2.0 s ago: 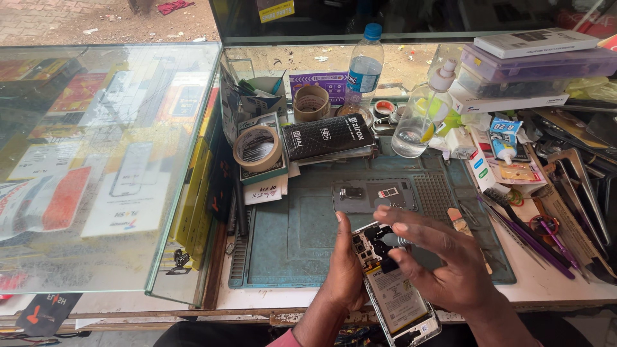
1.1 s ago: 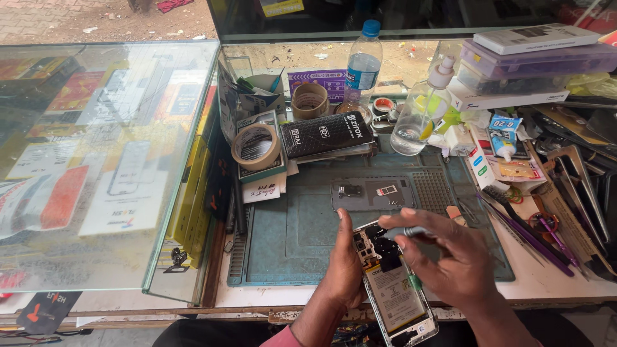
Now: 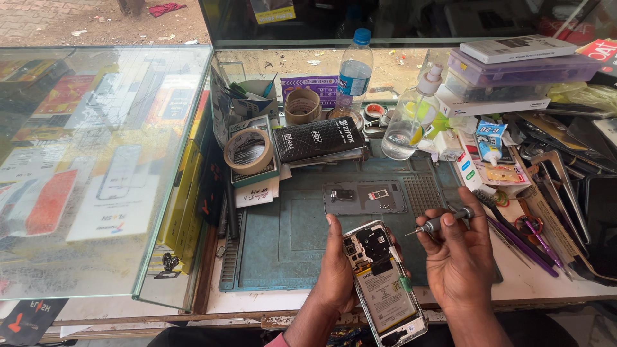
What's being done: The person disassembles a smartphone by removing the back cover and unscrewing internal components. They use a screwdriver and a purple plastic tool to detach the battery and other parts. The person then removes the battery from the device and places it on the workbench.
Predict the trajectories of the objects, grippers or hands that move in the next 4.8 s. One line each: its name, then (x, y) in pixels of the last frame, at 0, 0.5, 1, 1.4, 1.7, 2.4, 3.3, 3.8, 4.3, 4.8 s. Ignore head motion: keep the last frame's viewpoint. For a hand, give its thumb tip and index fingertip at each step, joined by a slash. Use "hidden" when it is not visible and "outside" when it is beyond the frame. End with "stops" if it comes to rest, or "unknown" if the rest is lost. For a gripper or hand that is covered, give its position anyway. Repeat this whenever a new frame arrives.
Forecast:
grey screwdriver: (442, 222) (449, 225) (452, 210) (439, 216) stops
purple screwdriver: (547, 245) (547, 245) (547, 245) (540, 237) (535, 232) (527, 222) (561, 218) (413, 237) (401, 237) (386, 243)
left hand: (327, 216)/(390, 239) (327, 217)/(391, 240) (326, 216)/(392, 237) (326, 216)/(392, 236) (326, 216)/(392, 235) (322, 216)/(389, 238) (312, 219)/(380, 236) (325, 217)/(385, 232) stops
right hand: (449, 219)/(460, 190) (451, 214)/(469, 187) (431, 217)/(436, 188) (525, 206)/(521, 191) (541, 225)/(533, 226) (540, 242)/(544, 237) (558, 230)/(556, 198) (418, 237)/(432, 205) (407, 238)/(421, 209) (383, 249)/(397, 220)

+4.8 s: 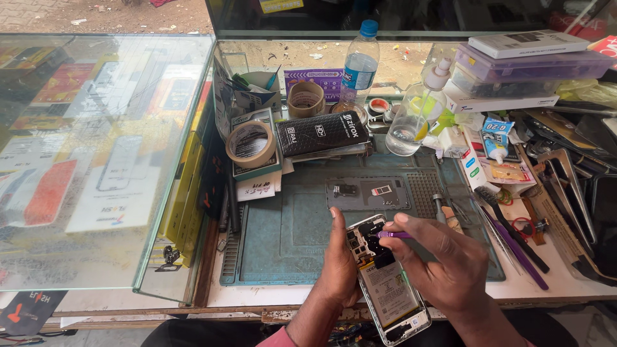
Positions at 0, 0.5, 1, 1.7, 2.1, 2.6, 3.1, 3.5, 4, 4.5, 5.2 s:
purple screwdriver: (397, 235) (396, 233) (400, 237) (405, 237) (409, 235) (407, 234) (414, 232) (414, 232) (406, 234) (396, 235) (396, 224)
right hand: (389, 242)/(405, 213) (389, 242)/(396, 211) (394, 245)/(401, 217) (394, 249)/(402, 218) (398, 243)/(408, 212) (394, 246)/(406, 212) (392, 243)/(407, 210) (393, 239)/(407, 208) (393, 245)/(404, 211) (387, 250)/(395, 219) (386, 238)/(393, 199)

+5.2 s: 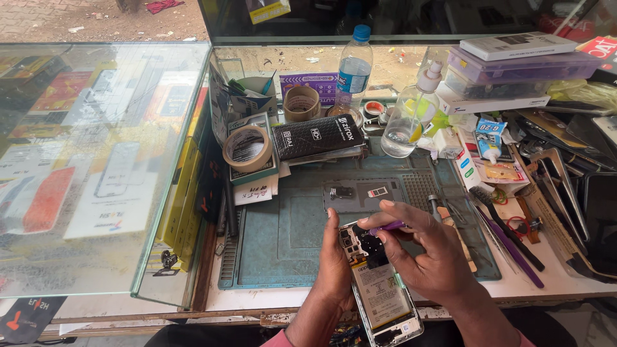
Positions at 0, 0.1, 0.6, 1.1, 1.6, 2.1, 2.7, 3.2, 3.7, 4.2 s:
purple screwdriver: (389, 227) (387, 227) (385, 229) (385, 228) (386, 225) (386, 225) (405, 224) (412, 230) (401, 236) (395, 239)
right hand: (380, 240)/(385, 201) (380, 241)/(384, 202) (372, 242)/(379, 205) (378, 243)/(384, 206) (373, 236)/(380, 199) (381, 237)/(386, 198) (395, 234)/(415, 192) (400, 242)/(430, 199) (389, 247)/(415, 206) (385, 248)/(405, 210)

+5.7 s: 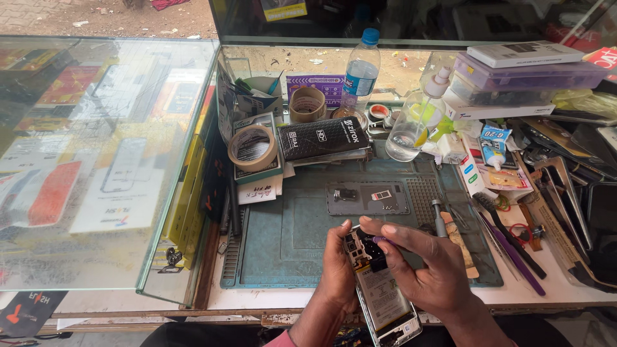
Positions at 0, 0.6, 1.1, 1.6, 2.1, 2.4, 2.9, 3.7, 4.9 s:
opened smartphone: (382, 286) (383, 287) (384, 287) (383, 287) (383, 284) (383, 283) (382, 282) (377, 274) (378, 263)
purple screwdriver: (384, 240) (389, 240) (387, 241) (389, 238) (380, 238) (388, 238) (390, 236) (508, 211) (485, 225)
left hand: (343, 222)/(382, 233) (343, 228)/(384, 234) (343, 225)/(381, 231) (345, 226)/(381, 233) (342, 223)/(378, 227) (342, 222)/(380, 226) (342, 221)/(378, 228) (323, 226)/(373, 229) (317, 237)/(356, 219)
right hand: (380, 251)/(386, 228) (382, 250)/(387, 220) (382, 254)/(388, 229) (386, 252)/(391, 228) (379, 252)/(387, 225) (380, 249)/(389, 223) (382, 246)/(394, 219) (501, 226)/(517, 191) (386, 305)/(401, 235)

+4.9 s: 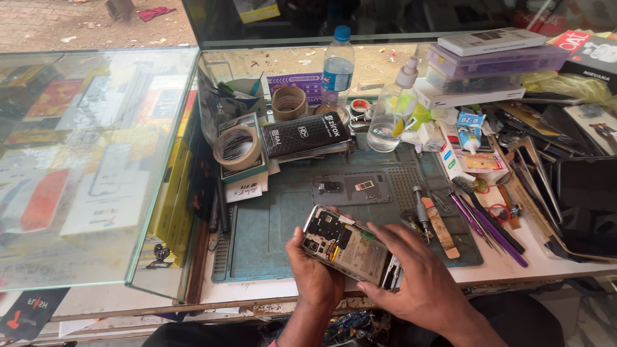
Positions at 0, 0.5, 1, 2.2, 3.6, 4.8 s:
grey screwdriver: (421, 210) (421, 210) (421, 210) (414, 206) (330, 214) (323, 214)
left hand: (295, 229)/(332, 210) (318, 237)/(310, 199) (314, 272)/(306, 221) (315, 273)/(308, 223) (315, 286)/(303, 229) (318, 283)/(311, 224)
right hand: (362, 289)/(373, 222) (370, 274)/(365, 211) (370, 274)/(358, 216) (421, 221)/(431, 208) (314, 230)/(329, 224) (319, 252)/(332, 235)

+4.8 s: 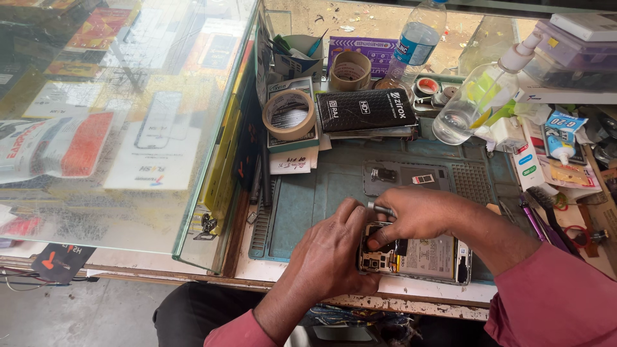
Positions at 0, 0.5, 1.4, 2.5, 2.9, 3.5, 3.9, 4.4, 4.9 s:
opened smartphone: (415, 254) (411, 252) (409, 251) (406, 250) (405, 251) (402, 246) (401, 245) (402, 247) (406, 246)
grey screwdriver: (382, 209) (380, 208) (414, 237) (397, 241) (378, 239) (383, 233) stops
left hand: (373, 287)/(374, 221) (378, 279)/(375, 217) (377, 281)/(369, 223) (371, 282)/(366, 224) (369, 282)/(363, 228) stops
right hand: (373, 251)/(387, 233) (371, 248)/(381, 224) (401, 244)/(403, 228) (389, 253)/(383, 233) (380, 252)/(392, 213) (385, 247)/(394, 220) (381, 261)/(390, 225) (379, 257)/(386, 222) (379, 247)/(383, 219)

